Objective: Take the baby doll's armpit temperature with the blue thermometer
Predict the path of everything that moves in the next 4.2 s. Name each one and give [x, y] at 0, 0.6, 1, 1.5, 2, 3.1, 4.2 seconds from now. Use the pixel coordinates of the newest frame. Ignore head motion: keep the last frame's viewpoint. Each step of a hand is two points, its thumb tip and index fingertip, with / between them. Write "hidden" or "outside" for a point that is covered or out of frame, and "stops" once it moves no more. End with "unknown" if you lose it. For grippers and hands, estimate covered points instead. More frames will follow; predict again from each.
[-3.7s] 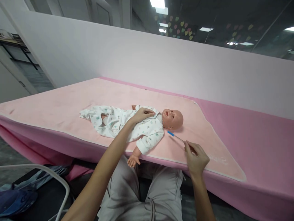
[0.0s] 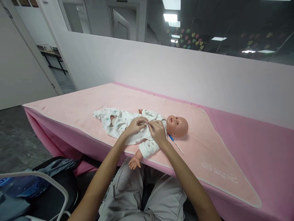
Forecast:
left hand: [147, 125]/[149, 125] [147, 127]/[149, 125] [148, 128]/[149, 127] [145, 127]/[149, 126] [146, 124]/[147, 125] [137, 130]/[136, 128] [136, 128]/[137, 127]
right hand: [150, 126]/[147, 124] [151, 127]/[148, 126] [150, 126]/[149, 127] [150, 127]/[149, 126] [151, 126]/[150, 125] [138, 128]/[136, 128] [139, 126]/[136, 127]

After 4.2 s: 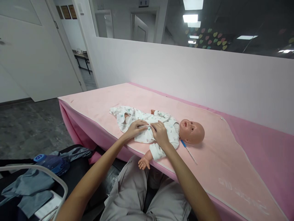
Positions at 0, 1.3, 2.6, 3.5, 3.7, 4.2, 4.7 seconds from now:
left hand: [148, 127]/[149, 127] [171, 110]/[171, 112] [166, 111]/[167, 112] [172, 126]/[174, 126] [170, 127]/[174, 127] [171, 127]/[174, 122] [171, 122]/[172, 119]
right hand: [152, 126]/[149, 127] [198, 157]/[195, 157] unknown

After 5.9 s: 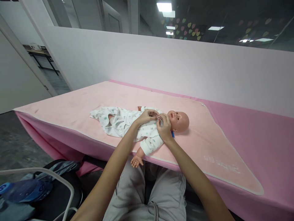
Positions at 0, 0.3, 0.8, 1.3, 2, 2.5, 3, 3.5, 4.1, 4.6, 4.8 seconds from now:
left hand: [158, 119]/[160, 116] [158, 119]/[159, 116] [158, 118]/[159, 115] [158, 118]/[159, 115] [159, 118]/[159, 115] [159, 118]/[160, 114] [146, 123]/[148, 121] stops
right hand: [160, 119]/[157, 116] [160, 120]/[157, 115] [158, 120]/[157, 115] [160, 120]/[158, 115] [159, 120]/[157, 115] [160, 120]/[157, 115] [157, 125]/[151, 121] [153, 126]/[148, 125] stops

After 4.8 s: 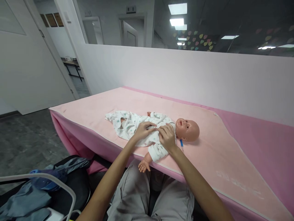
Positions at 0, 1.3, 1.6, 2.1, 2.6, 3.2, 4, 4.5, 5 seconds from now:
blue-capped glass thermometer: [182, 147] [182, 147] [182, 147] [182, 147] [182, 147] [182, 147] [192, 148] hidden hidden
left hand: [156, 128]/[157, 127] [145, 130]/[147, 130] [143, 129]/[146, 129] [146, 131]/[147, 128] [145, 130]/[146, 129] [146, 130]/[144, 129] [162, 116]/[162, 119] [161, 116]/[160, 120] [157, 107]/[158, 109]
right hand: [161, 131]/[155, 130] [163, 130]/[157, 130] [163, 130]/[158, 129] [162, 130]/[158, 129] [162, 131]/[158, 130] [164, 130]/[160, 125] [200, 154]/[197, 153] [169, 119]/[166, 120] [167, 120]/[165, 120]

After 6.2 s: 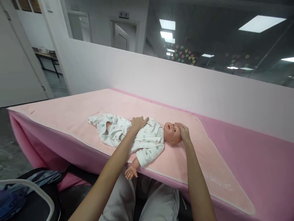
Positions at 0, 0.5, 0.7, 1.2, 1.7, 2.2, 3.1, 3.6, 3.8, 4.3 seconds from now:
right hand: [179, 125]/[176, 125] [185, 126]/[176, 127] [188, 126]/[184, 123] [180, 125]/[177, 124] [186, 125]/[181, 124] [183, 125]/[175, 126] [178, 126]/[177, 124] [185, 126]/[180, 125] [184, 125]/[181, 121] [180, 126]/[178, 125]

